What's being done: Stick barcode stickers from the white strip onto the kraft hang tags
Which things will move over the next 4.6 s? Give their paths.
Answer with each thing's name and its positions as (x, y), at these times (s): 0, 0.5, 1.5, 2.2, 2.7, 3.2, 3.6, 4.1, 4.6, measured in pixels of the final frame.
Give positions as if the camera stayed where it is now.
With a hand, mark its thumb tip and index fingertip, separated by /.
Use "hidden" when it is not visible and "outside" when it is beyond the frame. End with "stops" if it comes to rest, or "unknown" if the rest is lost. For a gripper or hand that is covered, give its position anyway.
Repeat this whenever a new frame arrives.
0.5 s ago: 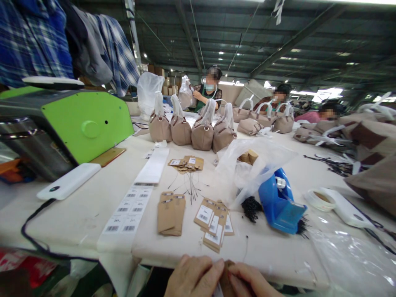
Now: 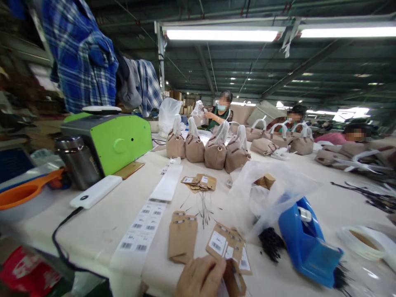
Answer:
kraft hang tag set with string: hidden hidden hidden (220, 241) (218, 240) (227, 250) (233, 258) (222, 256) (223, 257)

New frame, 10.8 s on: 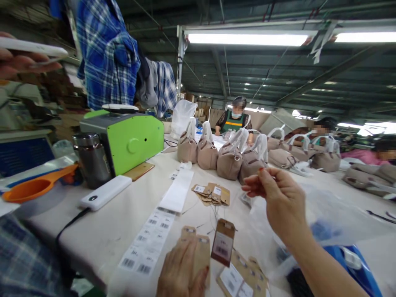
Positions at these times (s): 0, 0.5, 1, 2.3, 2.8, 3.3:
kraft hang tag set with string: (223, 242) (220, 194) stops
kraft hang tag set with string: (231, 279) (231, 279) (231, 279) (242, 277) (255, 296) outside
right hand: (259, 169)/(257, 177) (231, 172)/(230, 178) (240, 257)/(231, 252) (267, 295)/(258, 285) (267, 280)/(259, 291) outside

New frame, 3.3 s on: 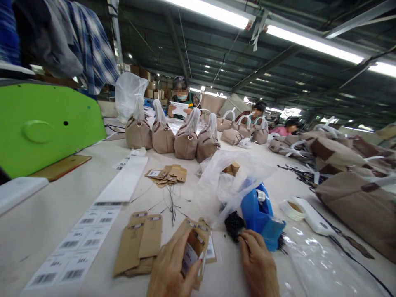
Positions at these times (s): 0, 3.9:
kraft hang tag set with string: (192, 250) (194, 242)
left hand: (195, 259)/(188, 232) (195, 238)/(203, 244)

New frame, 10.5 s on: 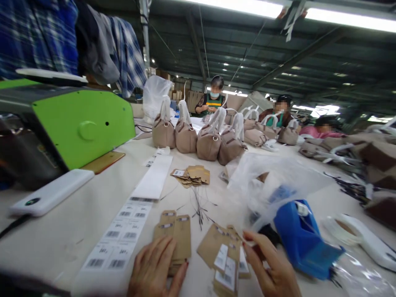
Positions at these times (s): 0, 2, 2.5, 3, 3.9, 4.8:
plain kraft hang tag: (181, 239) (180, 258) (177, 257) (173, 255) stops
white barcode sticker strip: (122, 229) (122, 229) (122, 229) (122, 237) (130, 225) (127, 233)
white barcode sticker: hidden hidden hidden (116, 269) hidden outside
left hand: (177, 262)/(173, 243) (140, 284)/(149, 259) (76, 296)/(63, 293) (86, 295)/outside (102, 283)/(113, 266) outside
right hand: (249, 250)/(244, 238) (187, 238)/(185, 242) unknown

